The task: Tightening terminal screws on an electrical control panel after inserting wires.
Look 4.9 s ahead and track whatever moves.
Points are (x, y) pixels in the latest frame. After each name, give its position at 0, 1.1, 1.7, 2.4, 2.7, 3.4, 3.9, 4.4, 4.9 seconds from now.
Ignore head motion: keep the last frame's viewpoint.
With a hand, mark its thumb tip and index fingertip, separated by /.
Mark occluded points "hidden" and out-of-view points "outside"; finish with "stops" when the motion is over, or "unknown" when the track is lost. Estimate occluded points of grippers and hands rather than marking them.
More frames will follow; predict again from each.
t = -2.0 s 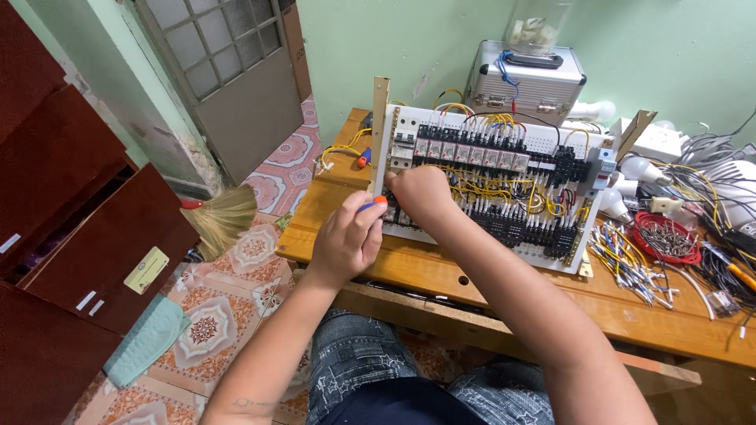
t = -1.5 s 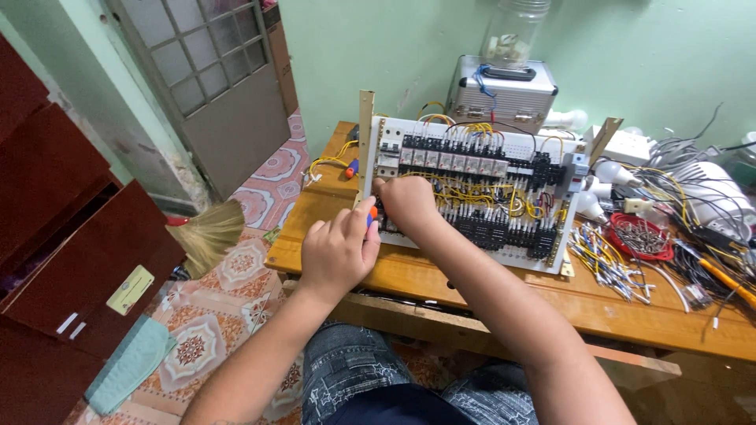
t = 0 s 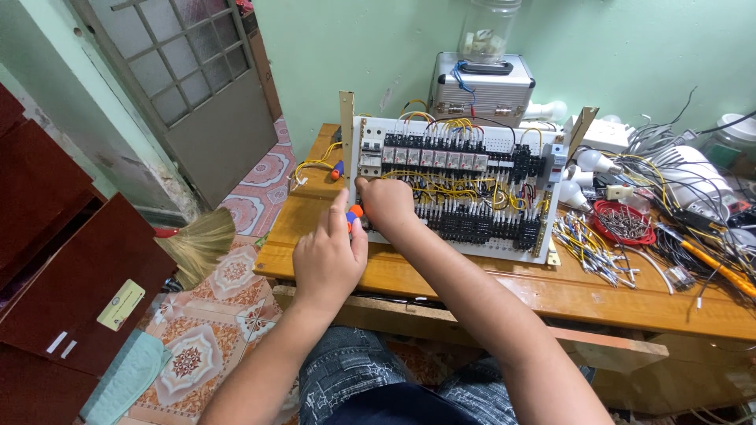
blue and orange screwdriver: (353, 215) (361, 225) (462, 236) (484, 235) (486, 236) (492, 237) (484, 234) (483, 236) (497, 243)
long yellow wire: hidden (536, 192) (530, 220) (476, 212) (476, 208) (476, 212) (475, 214) (475, 212) (492, 198)
left hand: (359, 223)/(347, 190) (363, 234)/(359, 226) (464, 247)/(460, 239) (488, 257)/(494, 241) (496, 251)/(494, 239) (495, 245)/(500, 233) (494, 260)/(499, 223) (503, 259)/(498, 219) (503, 249)/(504, 207)
right hand: (374, 195)/(367, 191) (579, 185)/(571, 178) (602, 222)/(601, 213) (478, 222)/(477, 200) (480, 218)/(478, 200) (479, 222)/(478, 215) (483, 224)/(478, 217) (476, 216)/(475, 200) (498, 196)/(495, 188)

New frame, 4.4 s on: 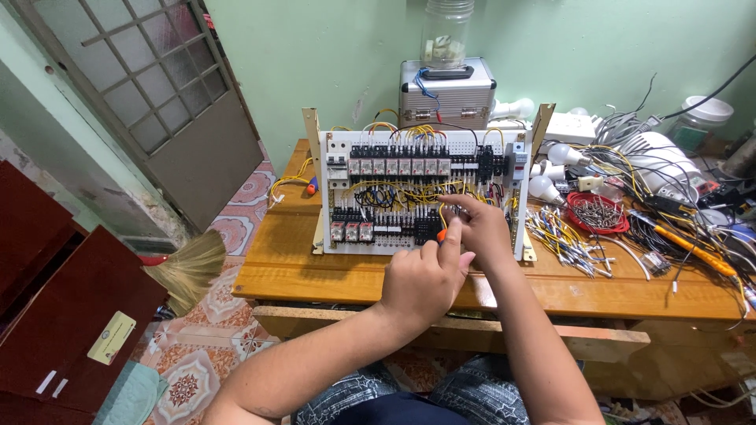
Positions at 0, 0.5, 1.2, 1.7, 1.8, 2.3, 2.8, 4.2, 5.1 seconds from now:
blue and orange screwdriver: (443, 237) (455, 243) (421, 301) (366, 328) (370, 315) (359, 329) (346, 344) hidden (356, 351)
long yellow wire: (442, 214) (455, 198) (442, 312) (446, 321) (445, 324) (455, 317) (488, 333) (445, 374) (576, 229)
left hand: (465, 258)/(455, 219) (462, 249)/(457, 207) (452, 313)/(460, 283) (403, 315)/(403, 308) (387, 312)/(395, 302) (383, 317)/(381, 306) (424, 368)/(423, 363) (396, 370)/(396, 362) (381, 347)/(381, 343)
right hand: (444, 217)/(441, 202) (460, 196)/(457, 188) (504, 283)/(507, 272) (498, 338)/(496, 331) (495, 336)/(494, 331) (533, 323)/(535, 321) (555, 304)/(559, 300) (507, 397)/(492, 357) (603, 218)/(594, 215)

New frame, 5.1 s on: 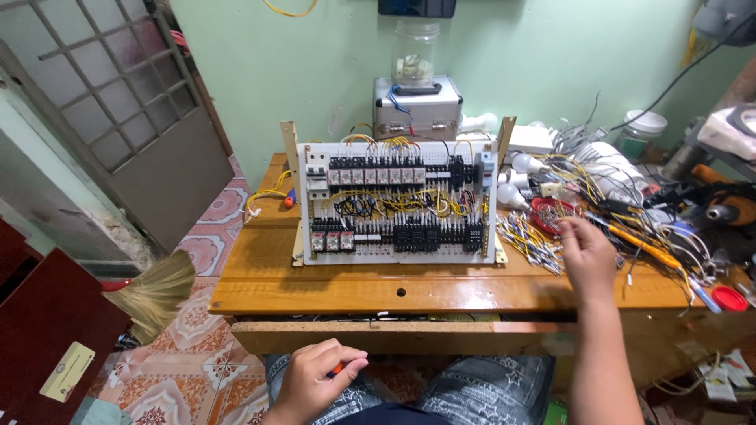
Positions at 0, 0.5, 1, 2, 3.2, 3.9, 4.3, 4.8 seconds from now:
blue and orange screwdriver: (338, 368) (325, 361) (319, 341) (349, 348) (417, 261) (404, 248) stops
left hand: (364, 362)/(364, 358) (342, 356)/(352, 339) (329, 342)/(310, 301) (354, 362)/(357, 323) (420, 269)/(440, 266) (408, 263)/(411, 259) (418, 265)/(419, 256) (424, 262)/(422, 265)
right hand: (564, 225)/(556, 222) (526, 237)/(529, 234) (530, 237)/(530, 229) (483, 229)/(484, 220) (406, 222)/(406, 218) (408, 227)/(406, 220) (408, 229)/(406, 221) (407, 234)/(408, 228)

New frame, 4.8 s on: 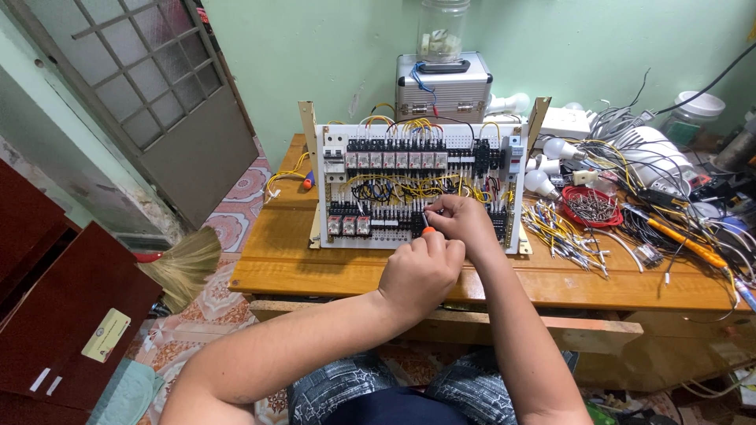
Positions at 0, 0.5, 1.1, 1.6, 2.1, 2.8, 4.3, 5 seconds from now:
blue and orange screwdriver: (429, 234) (429, 232) (429, 229) (441, 231) (431, 222) (421, 235) (418, 251) (395, 195)
short yellow wire: hidden hidden hidden hidden hidden (425, 193) (432, 223) (433, 234)
left hand: (443, 248)/(440, 251) (445, 255)/(441, 225) (456, 243)/(436, 229) (439, 235)/(441, 234) (444, 234)/(440, 218) (448, 259)/(433, 219) (429, 269)/(424, 242) (403, 204)/(390, 189)
right hand: (427, 219)/(428, 213) (425, 219)/(428, 215) (428, 220)/(428, 215) (428, 221)/(431, 217) (434, 217)/(428, 215) (431, 205)/(431, 201) (433, 258)/(439, 257) (441, 272)/(446, 258)

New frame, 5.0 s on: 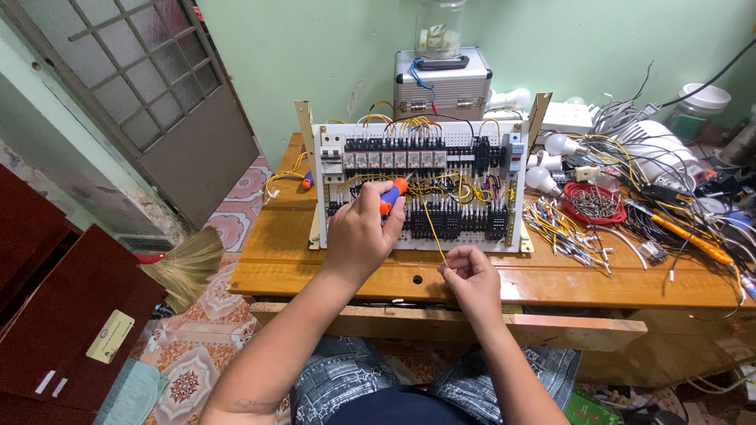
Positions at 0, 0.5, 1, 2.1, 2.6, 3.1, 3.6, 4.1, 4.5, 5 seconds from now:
blue and orange screwdriver: (393, 194) hidden hidden hidden (427, 216) (366, 322) (326, 334) (323, 317) (290, 244) (304, 219)
short yellow wire: (433, 233) (428, 251) (428, 246) (431, 242) (435, 245) (445, 238) (581, 199) (571, 206) hidden hidden
left hand: (401, 203)/(388, 188) (426, 201)/(434, 188) (425, 186)/(419, 179) (428, 184)/(444, 137) (448, 216)/(424, 199) (360, 298)/(364, 303) (309, 307)/(319, 313) (300, 297)/(312, 295) (276, 257)/(268, 235) (304, 227)/(295, 212)
right hand: (442, 271)/(446, 256) (429, 272)/(428, 247) (428, 271)/(427, 247) (434, 269)/(436, 247) (437, 273)/(440, 254) (458, 285)/(460, 266) (583, 223)/(590, 208) (584, 231)/(587, 224) (485, 216)/(485, 208) (349, 201)/(342, 195)

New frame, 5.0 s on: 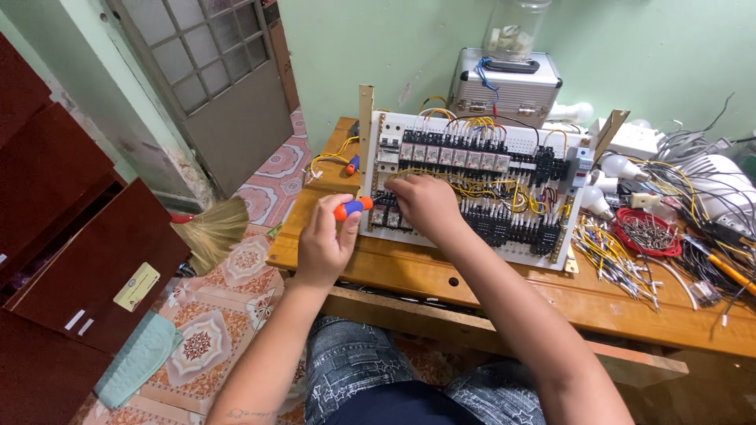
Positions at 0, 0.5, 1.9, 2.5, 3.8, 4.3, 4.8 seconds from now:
blue and orange screwdriver: (357, 207) (374, 210) (370, 207) (368, 209) (379, 209) (370, 212) (372, 215)
left hand: (356, 215)/(348, 198) (377, 223)/(380, 207) (381, 211)/(361, 184) (372, 217)/(364, 201) (377, 219)/(377, 210) (374, 221)/(364, 202) (375, 225)/(368, 210)

